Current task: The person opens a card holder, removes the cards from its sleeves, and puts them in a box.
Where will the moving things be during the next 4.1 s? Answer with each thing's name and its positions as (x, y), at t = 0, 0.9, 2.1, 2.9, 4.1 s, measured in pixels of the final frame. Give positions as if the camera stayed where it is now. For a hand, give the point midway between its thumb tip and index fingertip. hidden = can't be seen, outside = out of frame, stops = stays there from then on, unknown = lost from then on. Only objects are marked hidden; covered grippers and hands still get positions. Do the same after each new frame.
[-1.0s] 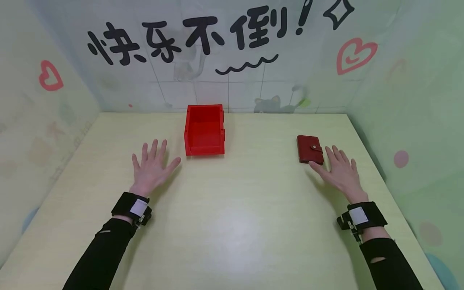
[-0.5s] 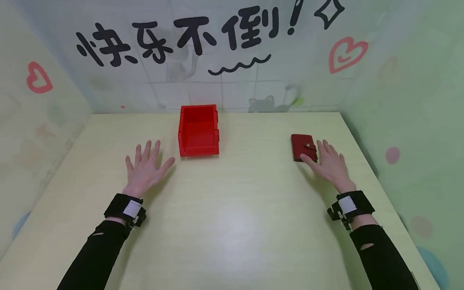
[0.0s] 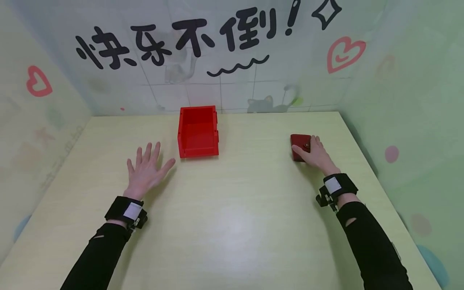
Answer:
dark red card holder: (302, 147) (299, 152) (253, 178) (244, 183) (243, 183)
right hand: (298, 141) (293, 151) (249, 175) (243, 181) (266, 179)

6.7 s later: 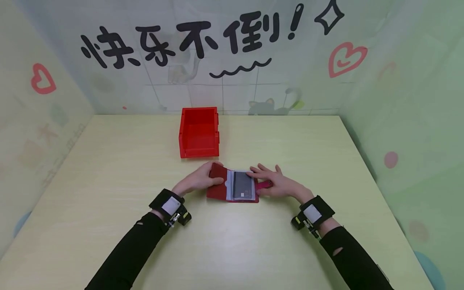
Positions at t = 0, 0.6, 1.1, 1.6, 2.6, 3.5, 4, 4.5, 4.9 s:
black chip card: (243, 185) (243, 185) (243, 186) (243, 186) (235, 184) (223, 176) (210, 157) (199, 141) (200, 133)
left hand: (220, 173) (223, 178) (232, 180) (232, 182) (225, 180) (219, 169) (207, 152) (195, 137) (199, 136)

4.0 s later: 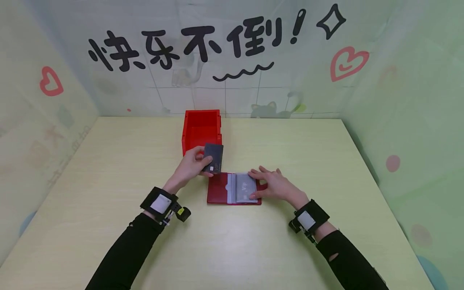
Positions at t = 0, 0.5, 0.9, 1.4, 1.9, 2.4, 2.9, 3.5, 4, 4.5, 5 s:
black chip card: (212, 159) (202, 143) (202, 134) (207, 136) (205, 138) (205, 140) stops
left hand: (209, 154) (198, 139) (201, 138) (206, 141) (210, 145) (211, 147) (211, 143) (239, 188) (237, 189) (222, 171) (217, 172)

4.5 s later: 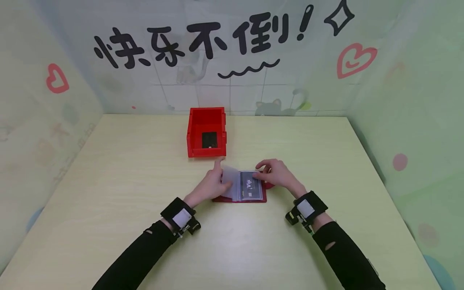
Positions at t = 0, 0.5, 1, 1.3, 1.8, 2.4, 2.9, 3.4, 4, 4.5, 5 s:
black VIP card: (251, 185) (251, 185) (251, 185) (251, 185) (251, 185) (251, 185) (249, 184) (246, 185) (235, 183) (226, 178) (214, 156)
left hand: (227, 169) (222, 170) (234, 173) (236, 171) (236, 172) (237, 175) (238, 177) (236, 176) (229, 174) (221, 169) (208, 149)
right hand: (251, 172) (250, 175) (249, 178) stops

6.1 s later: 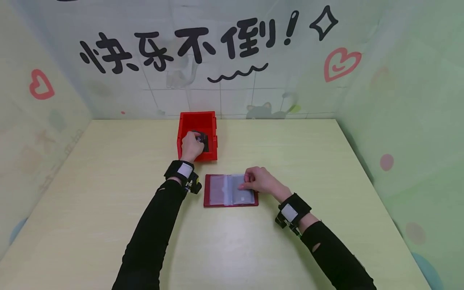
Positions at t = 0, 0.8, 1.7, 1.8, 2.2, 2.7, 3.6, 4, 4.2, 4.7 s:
left hand: (199, 140) (202, 148) (220, 156) (227, 165) (230, 174) (229, 174) (225, 174) (223, 175) (225, 176) (229, 179)

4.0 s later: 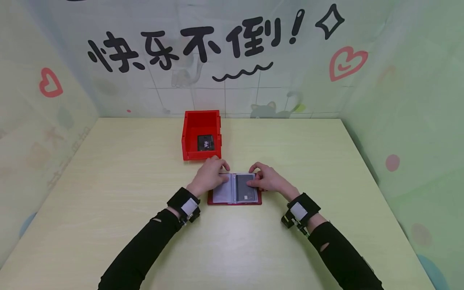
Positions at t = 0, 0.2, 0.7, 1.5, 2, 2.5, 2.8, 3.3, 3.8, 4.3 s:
black chip card: (246, 188) (246, 188) (246, 188) (246, 188) (245, 188) (238, 188) (237, 188) (236, 187) (222, 177) (206, 145)
left hand: (227, 174) (229, 175) (233, 178) (234, 181) (233, 182) (228, 181) (229, 181) (229, 183) (218, 170) (200, 140)

